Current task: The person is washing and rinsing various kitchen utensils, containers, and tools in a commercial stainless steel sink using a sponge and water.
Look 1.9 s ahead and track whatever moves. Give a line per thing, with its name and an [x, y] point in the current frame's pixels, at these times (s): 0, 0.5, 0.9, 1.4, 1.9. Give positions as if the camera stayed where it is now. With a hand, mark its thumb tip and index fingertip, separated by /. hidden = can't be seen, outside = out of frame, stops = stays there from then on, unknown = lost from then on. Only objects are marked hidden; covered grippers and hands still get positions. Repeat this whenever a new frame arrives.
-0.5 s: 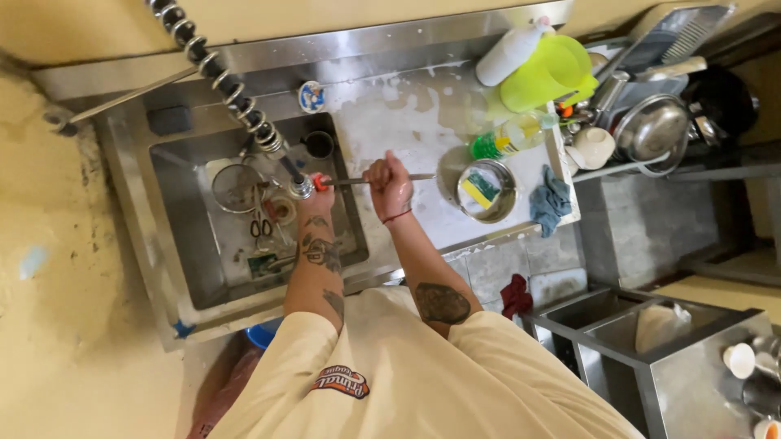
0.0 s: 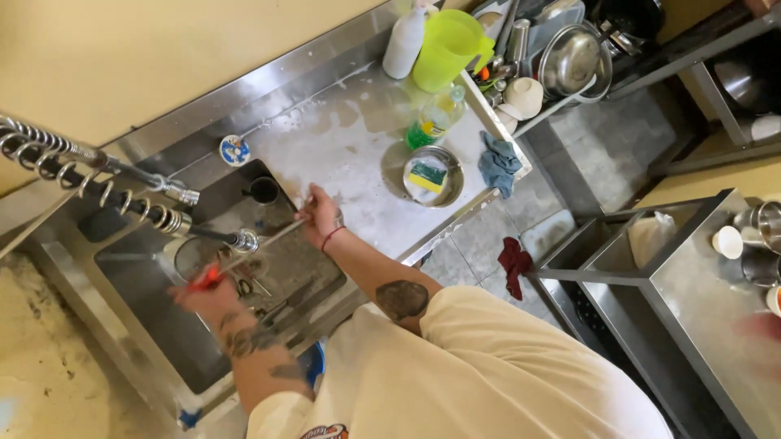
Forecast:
honing steel with orange handle: [250, 254] [212, 283] [233, 287] [307, 299] [566, 111]
left hand: [188, 274]/[198, 275] [169, 327]/[177, 331] [190, 347]/[199, 351] [288, 323]/[273, 331] [615, 105]/[613, 70]
right hand: [311, 184]/[314, 205] [268, 218]/[282, 223] [247, 231]/[244, 232] [315, 195]/[310, 186] [536, 137]/[528, 125]

